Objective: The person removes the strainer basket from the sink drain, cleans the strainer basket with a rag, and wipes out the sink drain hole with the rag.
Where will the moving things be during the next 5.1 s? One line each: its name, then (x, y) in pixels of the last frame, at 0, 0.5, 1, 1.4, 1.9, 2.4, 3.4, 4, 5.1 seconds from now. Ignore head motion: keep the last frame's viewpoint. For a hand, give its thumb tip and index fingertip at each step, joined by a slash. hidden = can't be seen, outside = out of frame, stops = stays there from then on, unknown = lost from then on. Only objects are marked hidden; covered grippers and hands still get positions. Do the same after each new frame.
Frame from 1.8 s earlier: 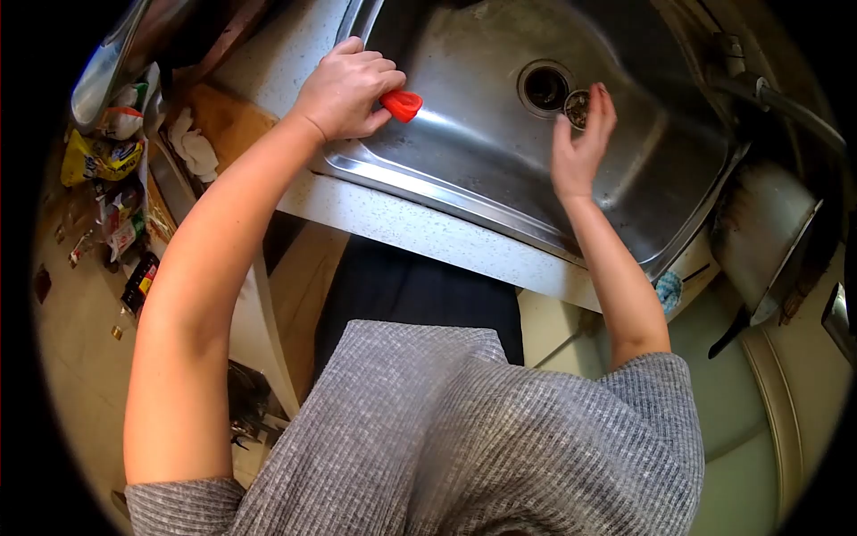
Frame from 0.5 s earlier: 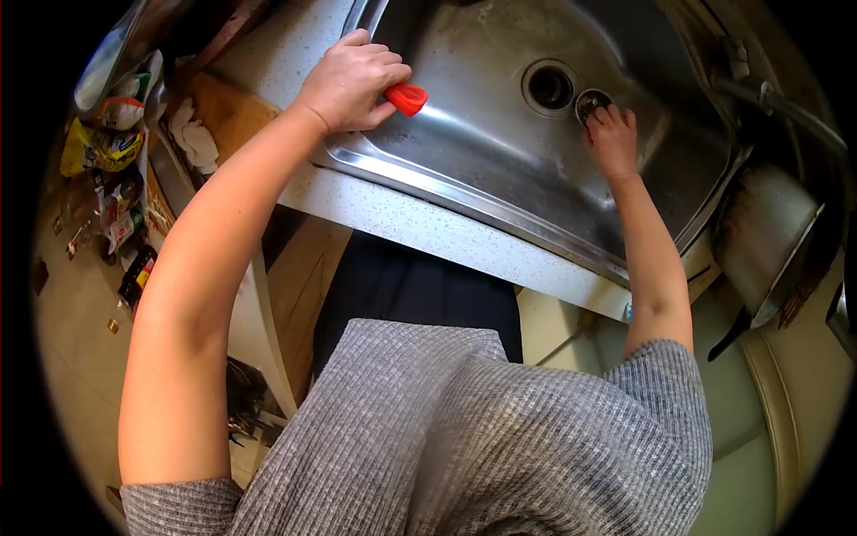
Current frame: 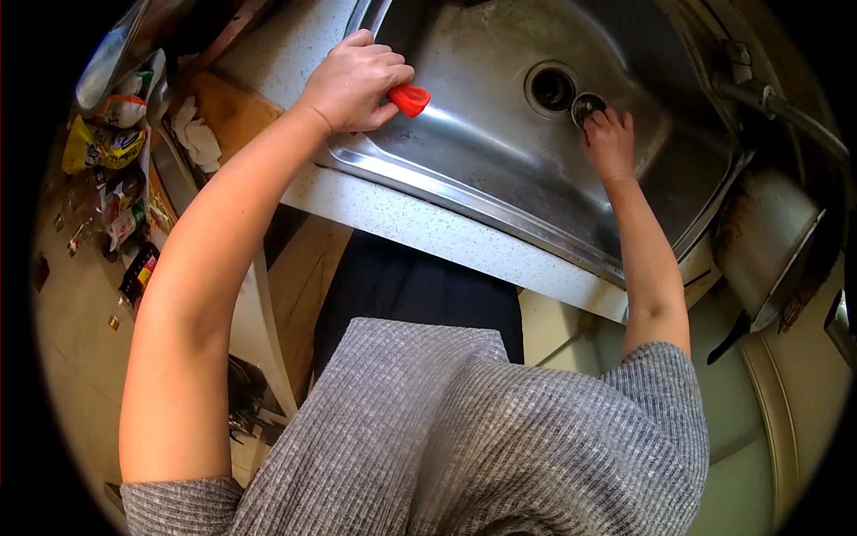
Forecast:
metal sink strainer basket: (588, 109) (601, 104) (595, 100) (589, 104) (586, 106) (598, 91) (596, 82) (600, 99) (585, 343)
red plastic brush: (407, 99) (407, 99) (407, 98) (407, 100) (406, 98) (407, 100) (407, 98) (408, 98) (398, 79)
left hand: (391, 93)/(392, 82) (387, 97)/(395, 81) (388, 96)/(395, 80) (389, 97)/(395, 80) (391, 96)/(397, 80) (388, 99)/(395, 81) (394, 93)/(395, 81) (393, 97)/(396, 82) (385, 86)/(400, 61)
right hand: (589, 133)/(589, 129) (600, 129)/(601, 126) (594, 122)/(594, 119) (588, 127)/(588, 123) (587, 128)/(586, 126) (600, 107)/(605, 104) (598, 102)/(601, 101) (604, 118)/(601, 117) (567, 347)/(571, 347)

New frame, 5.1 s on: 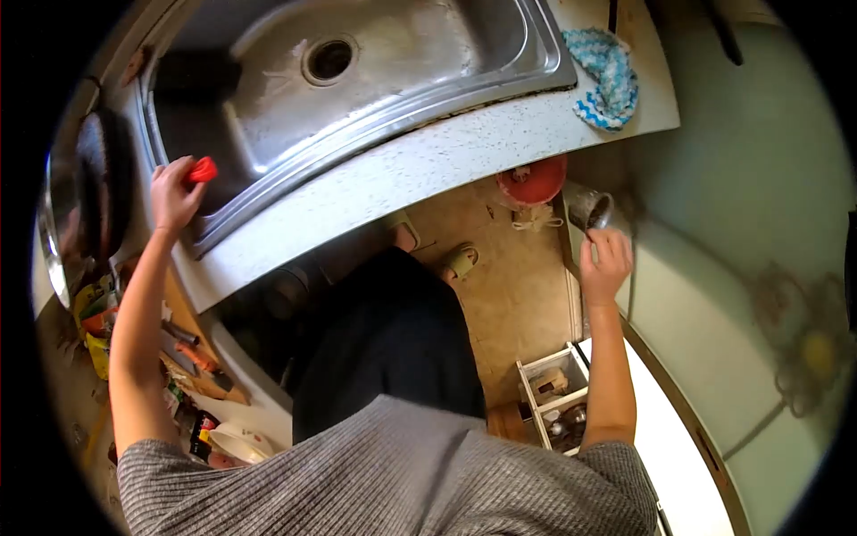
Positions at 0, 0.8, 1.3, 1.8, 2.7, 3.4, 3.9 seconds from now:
metal sink strainer basket: (589, 208) hidden hidden hidden (518, 108) (331, 69) (326, 61)
red plastic brush: (201, 170) (147, 194) (149, 191) (152, 190) (215, 167) (224, 172) (226, 169)
left hand: (197, 181)/(191, 161) (154, 199)/(145, 177) (157, 195)/(147, 175) (161, 195)/(153, 175) (197, 179)/(190, 166) (194, 180)/(188, 170) (197, 184)/(191, 173)
right hand: (590, 238)/(592, 234) (549, 194)/(555, 188) (547, 192)/(552, 189) (543, 188)/(545, 186) (526, 157)/(516, 133) (333, 58)/(337, 67) (313, 80)/(322, 74)

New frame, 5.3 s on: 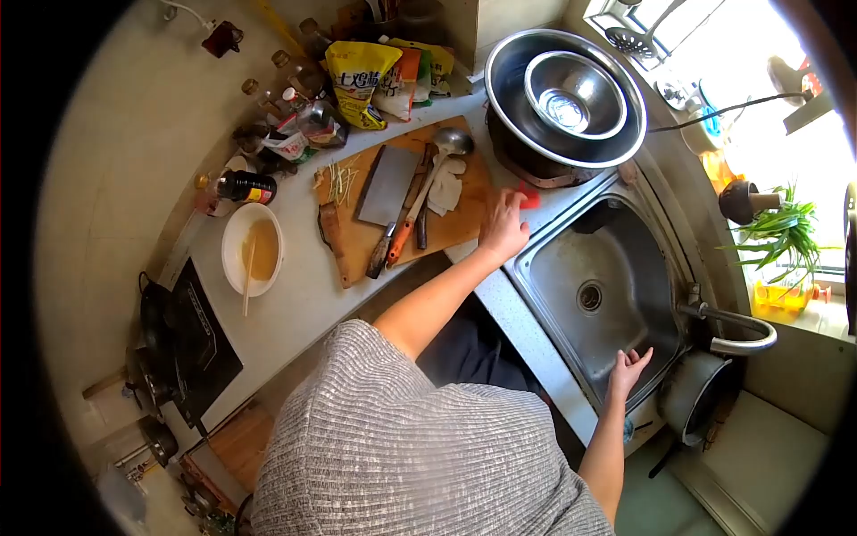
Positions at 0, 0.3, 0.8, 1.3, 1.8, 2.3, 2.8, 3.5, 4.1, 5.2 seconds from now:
red plastic brush: (528, 200) (502, 197) stops
pink and white rag: (627, 172) (627, 172) (627, 172) (627, 168) (649, 243) (620, 329) (614, 334) (741, 400) (632, 345) (621, 354)
left hand: (526, 224)/(524, 199) (532, 249)/(528, 215) (552, 280)/(561, 254) (620, 208)/(629, 189) (660, 245)/(661, 241) (631, 334)/(626, 324) (615, 322)/(616, 328) (726, 401)/(721, 408) (638, 329)/(640, 331) (640, 327)/(636, 342)
right hand: (620, 353)/(651, 348) (624, 353)/(627, 356) (639, 353)/(636, 357) (622, 361)/(626, 354) (626, 353)/(631, 346) (625, 337)/(621, 340) (633, 351)/(631, 343) (713, 426)/(710, 417) (651, 356)/(649, 353) (650, 355)/(649, 348)

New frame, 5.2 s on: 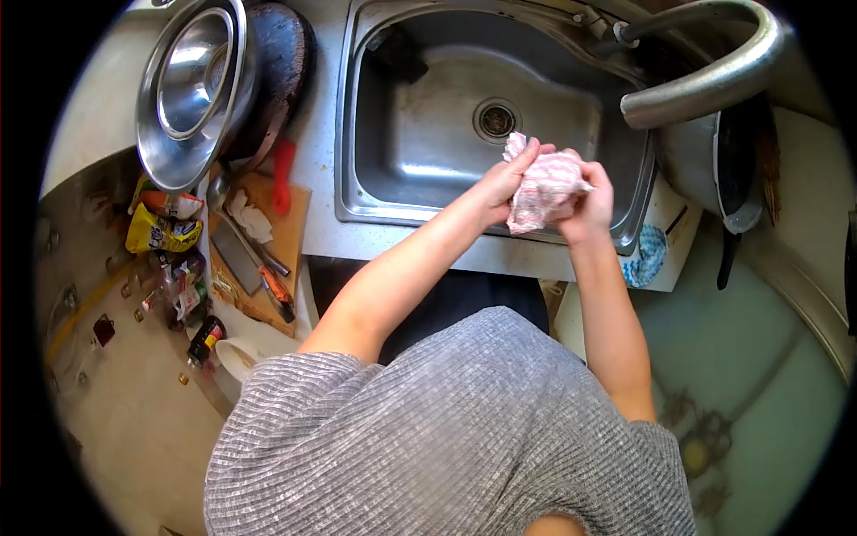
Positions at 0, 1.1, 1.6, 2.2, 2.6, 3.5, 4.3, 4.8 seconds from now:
metal sink strainer basket: (495, 121) (498, 118) (497, 119) (500, 119) hidden hidden (528, 184) (518, 126)
pink and white rag: (545, 185) (579, 201) (576, 204) (575, 195) (496, 160) (511, 102) (551, 138) (549, 140)
left hand: (533, 136)/(555, 151) (504, 143)/(497, 135) (496, 140)/(494, 138) (498, 130)/(496, 135) (499, 155)/(508, 143) (502, 153)/(511, 144) (513, 197)/(525, 182) (482, 124)/(486, 115)
right hand: (583, 160)/(568, 155) (579, 188)/(570, 192) (578, 194)/(575, 185) (583, 203)/(586, 201) (490, 186)/(504, 167) (515, 128)/(510, 95) (532, 107)/(503, 112) (564, 103)/(539, 116)

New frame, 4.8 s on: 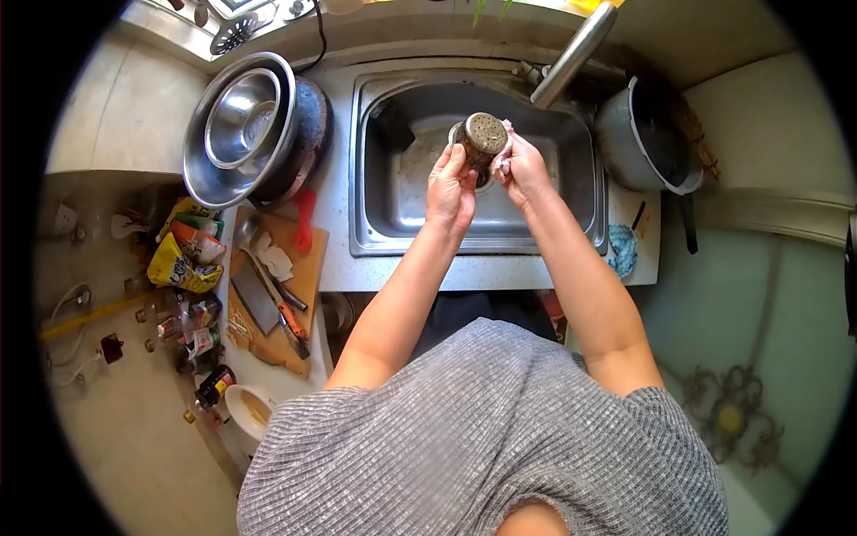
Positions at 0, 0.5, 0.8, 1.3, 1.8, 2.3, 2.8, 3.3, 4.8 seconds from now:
metal sink strainer basket: (481, 139) (475, 124) (476, 125) (463, 142) (459, 148) (468, 164) (485, 175) (491, 190) (455, 157)
pink and white rag: (505, 150) (481, 156) (492, 152) (493, 161) (514, 168) (486, 154) (510, 146) (503, 145) (469, 128)
left hand: (458, 144)/(460, 138) (478, 156)/(477, 151) (489, 167)/(484, 141) (472, 163)/(476, 166) (446, 156)/(455, 157) (467, 169)/(482, 164) (470, 184)/(485, 177) (482, 197)/(495, 192) (438, 147)/(454, 134)
right hand: (509, 124)/(494, 135) (482, 150)/(474, 145) (486, 145)/(482, 138) (482, 167)/(478, 153) (520, 172)/(523, 155) (477, 166)/(499, 134) (527, 130)/(506, 127) (498, 144)/(500, 139) (484, 150)/(477, 145)

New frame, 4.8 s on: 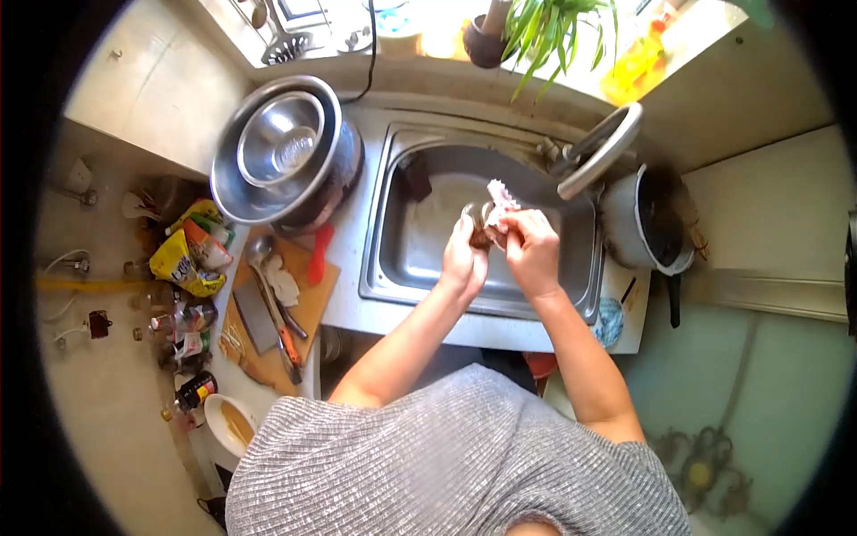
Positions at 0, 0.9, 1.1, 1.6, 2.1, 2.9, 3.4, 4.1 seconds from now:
pink and white rag: (501, 206) (503, 219) (502, 211) (504, 213) (498, 211) (500, 220) (530, 233) (490, 242)
right hand: (510, 228)/(505, 223) (507, 241)/(503, 235) (508, 232)/(504, 226) (514, 222)/(511, 216) (511, 224)/(505, 219) (510, 238)/(504, 232) (544, 238)/(543, 225) (499, 243)/(496, 238)

